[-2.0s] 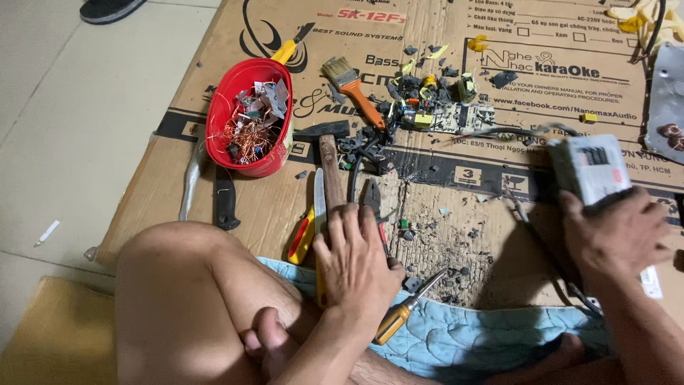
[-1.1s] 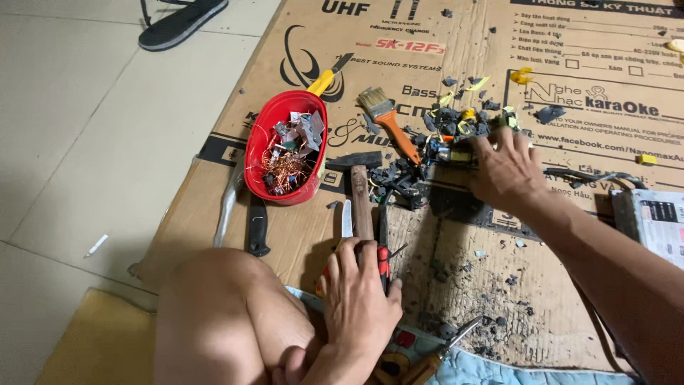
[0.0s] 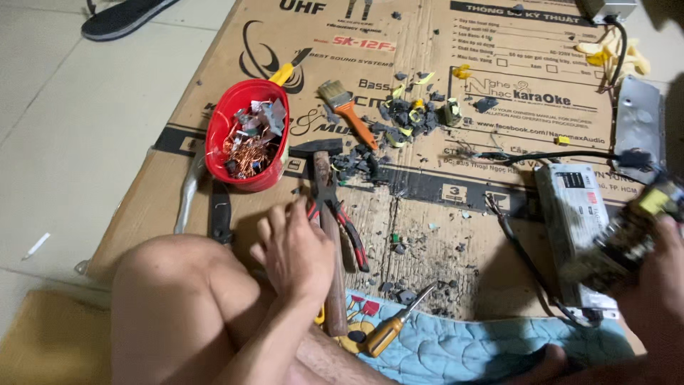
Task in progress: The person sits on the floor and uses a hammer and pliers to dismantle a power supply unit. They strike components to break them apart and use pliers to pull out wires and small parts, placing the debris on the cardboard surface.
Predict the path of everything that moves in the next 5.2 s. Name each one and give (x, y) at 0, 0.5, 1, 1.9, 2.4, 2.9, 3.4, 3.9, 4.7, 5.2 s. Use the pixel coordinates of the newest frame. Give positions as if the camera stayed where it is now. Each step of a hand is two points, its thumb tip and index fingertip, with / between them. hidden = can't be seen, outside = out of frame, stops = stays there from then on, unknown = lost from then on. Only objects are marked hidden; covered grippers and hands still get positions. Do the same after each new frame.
circuit board with black cable: (628, 235) (596, 256) (583, 249) (585, 249) (584, 248) (579, 249) (578, 248) (582, 250) (590, 245) (585, 251)
orange-handled paintbrush: (348, 112) (350, 104) (432, 177) (436, 186) (425, 215) (386, 191) (405, 198) (451, 182) (542, 223) (468, 175)
left hand: (312, 230)/(302, 201) (400, 148)/(383, 136) (434, 185)/(423, 163) (424, 189)/(439, 188) (415, 210)/(415, 213) (377, 170)/(383, 178) (405, 178)/(404, 180) (442, 164)/(441, 169) (543, 206)/(539, 218) (465, 164)/(475, 176)
right hand: (647, 216)/(627, 220) (612, 229)/(599, 243) (615, 226)/(630, 245) (613, 228)/(618, 242) (609, 226)/(592, 236) (604, 224)/(590, 239) (603, 222)/(597, 236) (607, 223)/(594, 233) (630, 229)/(616, 240) (621, 231)/(604, 240)

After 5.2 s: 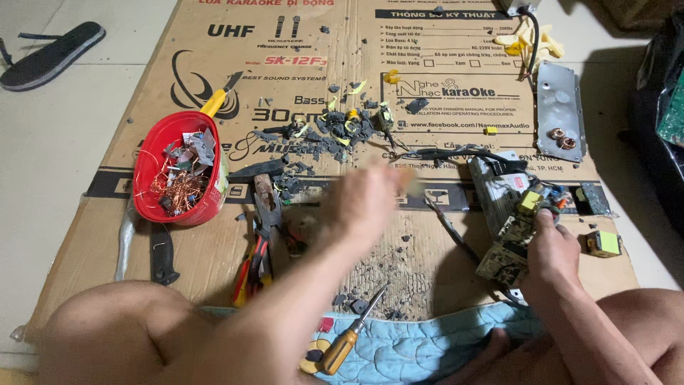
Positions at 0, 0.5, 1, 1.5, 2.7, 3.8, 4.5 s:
circuit board with black cable: (516, 235) (504, 235) (504, 236) (503, 238) (408, 277) (404, 290) (412, 284)
orange-handled paintbrush: (400, 180) (370, 174) (341, 169) (313, 163) (295, 165) stops
red and black pliers: (267, 237) (267, 237) (267, 237) (267, 237) (289, 248) (255, 237) (226, 224)
wooden-handled hammer: (276, 251) (276, 251) (276, 251) (276, 251) (276, 251) (254, 255) (242, 223)
left hand: (389, 172)/(402, 182) (279, 158)/(271, 157) (291, 125)/(281, 121) (312, 132)/(312, 141) (311, 274)/(302, 250) (275, 282)/(257, 247) (245, 270)/(241, 255)
right hand: (546, 211)/(536, 220) (525, 206)/(514, 217) (527, 206)/(518, 217) (525, 206)/(515, 217) (402, 253)/(399, 245) (405, 269)/(396, 263) (408, 267)/(420, 250)

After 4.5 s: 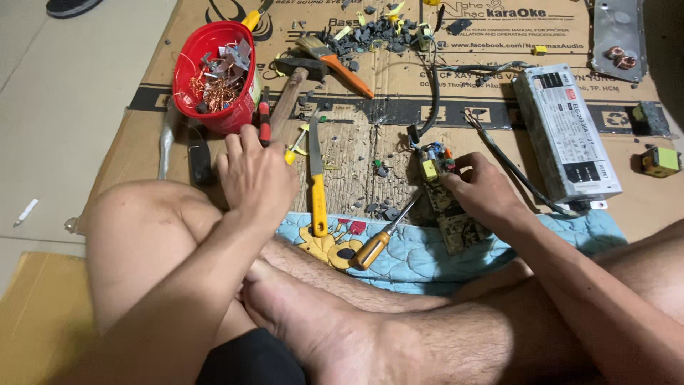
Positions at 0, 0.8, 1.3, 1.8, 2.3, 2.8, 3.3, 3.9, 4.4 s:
circuit board with black cable: (447, 198) (442, 198) (424, 191) (425, 190) (426, 191) (428, 190) stops
wooden-handled hammer: (280, 118) (280, 138) stops
amber-handled screwdriver: (383, 236) (395, 220) hidden hidden hidden hidden hidden hidden hidden
left hand: (281, 166)/(277, 154) (386, 242)/(382, 218) (403, 222)/(402, 203) (408, 217)/(410, 201) (410, 208)/(409, 197) (416, 207)/(412, 202) (414, 215)/(428, 217) (431, 190)/(423, 200) (416, 176)/(418, 194)
right hand: (444, 176)/(457, 166) (415, 199)/(437, 187) (394, 201)/(406, 185) (412, 189)/(418, 184) (414, 190)/(415, 187) (411, 187)/(411, 184) (416, 182)/(418, 186) (417, 192)/(420, 184) (417, 185)/(417, 188)

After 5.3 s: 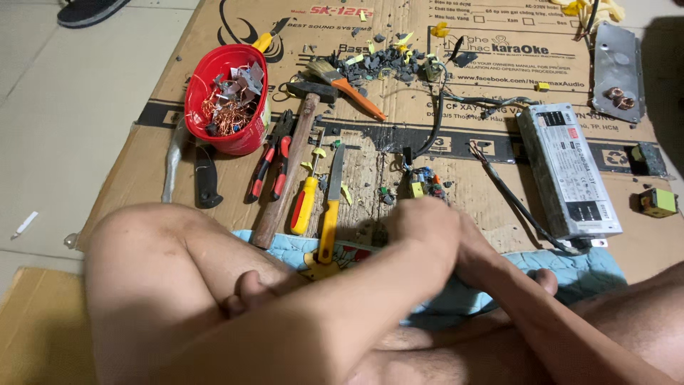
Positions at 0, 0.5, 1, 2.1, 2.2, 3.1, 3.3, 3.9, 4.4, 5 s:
circuit board with black cable: (430, 200) (435, 215) (432, 197) (434, 214) (436, 215) (435, 205) (436, 208) (435, 197) (434, 233) (433, 195)
left hand: (434, 227)/(435, 239) (424, 208)/(441, 221) (425, 227)/(425, 232) (435, 222)/(424, 236) (437, 218)/(428, 236) (419, 232)/(417, 235) (425, 225)/(424, 238) (434, 220)/(421, 244) (445, 206)/(437, 203) (449, 240)/(449, 245)

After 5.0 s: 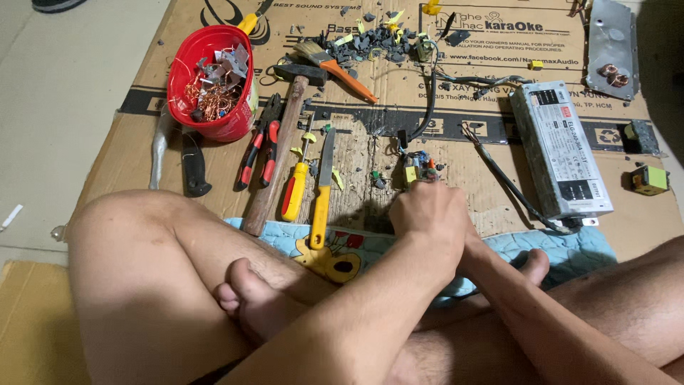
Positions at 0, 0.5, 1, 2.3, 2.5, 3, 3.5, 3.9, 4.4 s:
circuit board with black cable: (423, 178) (423, 176) (428, 219) (407, 211) (419, 210) (404, 207) stops
left hand: (439, 222)/(440, 227) (446, 198)/(439, 200) (384, 219)/(401, 214) (386, 175)/(384, 186) (386, 202)/(391, 209) (360, 213)/(366, 218) (387, 182)/(371, 186) (391, 178)/(376, 174) (383, 190)/(366, 179)
right hand: (414, 204)/(421, 196) (416, 211)/(424, 202) (404, 213)/(416, 222) (402, 228)/(409, 194) (407, 230)/(413, 195) (399, 224)/(410, 194) stops

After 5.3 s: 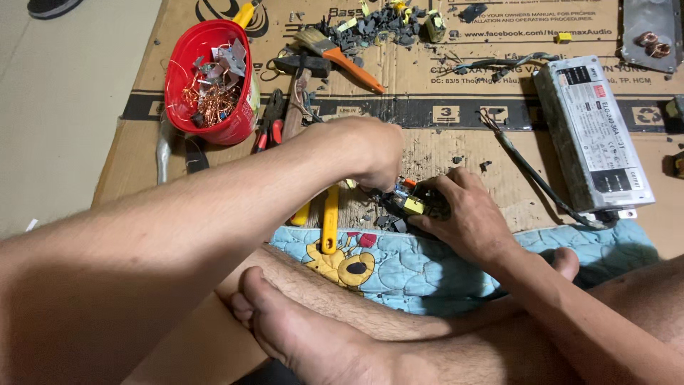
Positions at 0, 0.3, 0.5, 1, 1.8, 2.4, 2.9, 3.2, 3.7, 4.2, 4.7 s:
left hand: (378, 183)/(380, 183) (394, 179)/(391, 174) (384, 191)/(387, 200) (368, 240)/(376, 225) (395, 179)/(391, 168) (385, 224)/(387, 219) (390, 233)/(394, 226) (376, 252)/(385, 217) (372, 250)/(382, 237) (367, 255)/(378, 223) (361, 265)/(372, 246)

